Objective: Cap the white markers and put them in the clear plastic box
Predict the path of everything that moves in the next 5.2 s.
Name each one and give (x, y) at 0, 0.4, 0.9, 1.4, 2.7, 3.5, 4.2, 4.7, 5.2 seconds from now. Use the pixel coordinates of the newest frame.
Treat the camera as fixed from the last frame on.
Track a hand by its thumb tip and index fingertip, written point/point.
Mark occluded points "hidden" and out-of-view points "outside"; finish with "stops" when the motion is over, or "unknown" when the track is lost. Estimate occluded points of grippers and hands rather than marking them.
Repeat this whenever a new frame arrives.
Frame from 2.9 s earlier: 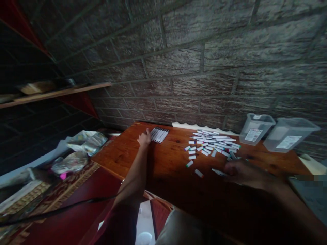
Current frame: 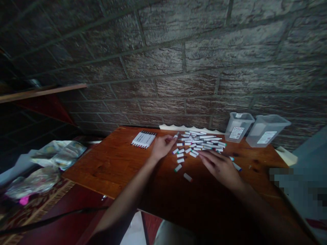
white marker: (175, 137) (164, 142) (162, 141) (156, 140) (150, 144) (152, 140) (149, 144) stops
left hand: (178, 140)/(176, 143) (165, 141)/(161, 141) (162, 142)/(160, 144) (154, 140)/(152, 140) (156, 141)/(154, 141) (152, 141)/(152, 141) (134, 135)/(134, 136) (136, 138)/(135, 137) unknown
right hand: (204, 159)/(196, 153) (205, 160)/(199, 155) (206, 159)/(201, 155) (206, 158)/(202, 154) (209, 158)/(206, 154) (211, 155)/(207, 154) (210, 156)/(207, 155) stops

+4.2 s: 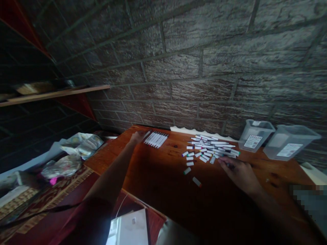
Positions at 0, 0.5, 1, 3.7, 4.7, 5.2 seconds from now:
right hand: (222, 162)/(218, 160) (221, 162)/(218, 161) (220, 163)/(217, 162) (222, 161)/(218, 161) (236, 156)/(236, 155) (223, 160)/(222, 160)

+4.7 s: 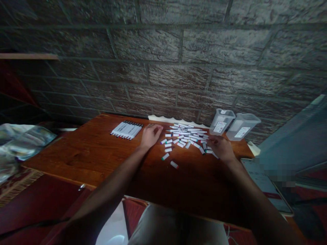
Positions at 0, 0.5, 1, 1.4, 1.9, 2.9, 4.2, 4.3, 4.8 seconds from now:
white marker: hidden hidden hidden hidden hidden (196, 136) (146, 130) (146, 132) (141, 129)
left hand: (162, 128)/(162, 128) (167, 131)/(167, 132) (167, 131)/(167, 132) (168, 131)/(168, 132) (169, 132)/(169, 132) (171, 132)/(167, 139) (148, 131)/(144, 131) (148, 130)/(143, 131) (140, 131)/(138, 128)
right hand: (206, 140)/(207, 139) (197, 145)/(196, 144) (205, 138)/(203, 137) (200, 140)/(199, 141) (200, 142)/(199, 141) (199, 139)/(199, 139) (195, 142)/(195, 144) stops

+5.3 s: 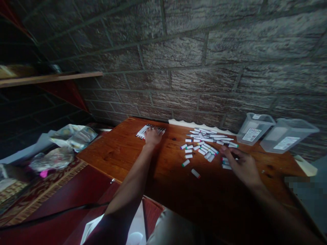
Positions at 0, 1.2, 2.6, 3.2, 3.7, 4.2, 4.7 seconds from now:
white marker: hidden hidden (209, 138) (196, 136) (194, 137) (206, 151) (198, 149)
left hand: (162, 132)/(158, 128) (184, 138)/(183, 140) (183, 135)/(184, 137) (196, 140)/(198, 139) (195, 141)/(195, 137) (203, 152)/(205, 147) (199, 147)/(200, 145)
right hand: (223, 150)/(221, 153) (224, 150)/(223, 152) (214, 141)/(213, 140) (199, 147)/(196, 143) (208, 143)/(205, 143) (210, 145)/(206, 142) (205, 146)/(203, 145)

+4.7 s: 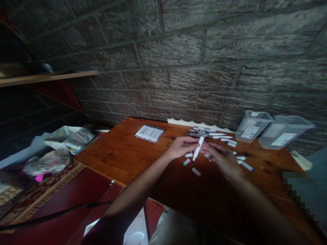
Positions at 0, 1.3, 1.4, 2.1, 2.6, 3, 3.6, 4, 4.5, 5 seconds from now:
white marker: (198, 148) (163, 133) (163, 133) (162, 135) stops
left hand: (200, 146)/(200, 144) (163, 134)/(161, 134) (164, 133)/(161, 133) (171, 133)/(172, 133) (137, 128)/(138, 128) (140, 131)/(140, 129) (141, 131)/(140, 130) (141, 130)/(140, 129) (192, 133)/(193, 131) (194, 134)/(195, 135)
right hand: (206, 145)/(203, 144) (212, 145)/(210, 147) (213, 145)/(210, 147) (214, 145)/(212, 147) (215, 144)/(213, 145) (214, 145)/(213, 146) (215, 144)/(213, 146) (215, 144)/(213, 146) (218, 142)/(216, 143) (219, 140)/(215, 142)

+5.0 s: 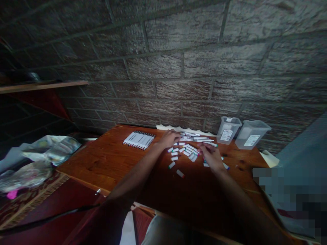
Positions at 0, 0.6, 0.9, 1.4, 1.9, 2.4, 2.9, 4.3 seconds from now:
white marker: hidden (165, 143) (157, 141) (155, 141) (173, 139) (185, 151) (177, 145) (154, 140)
left hand: (180, 140)/(181, 140) (161, 145)/(162, 147) (154, 144)/(153, 145) (155, 144)/(152, 145) (169, 143)/(170, 139) (180, 149)/(182, 145) (175, 143)/(177, 143) (155, 141)/(151, 141)
right hand: (199, 144)/(197, 146) (198, 145)/(197, 146) (199, 144)/(198, 146) (199, 144)/(198, 147) (195, 145)/(192, 148) (187, 153)/(184, 152) (184, 153)/(182, 152) (190, 150)/(189, 153)

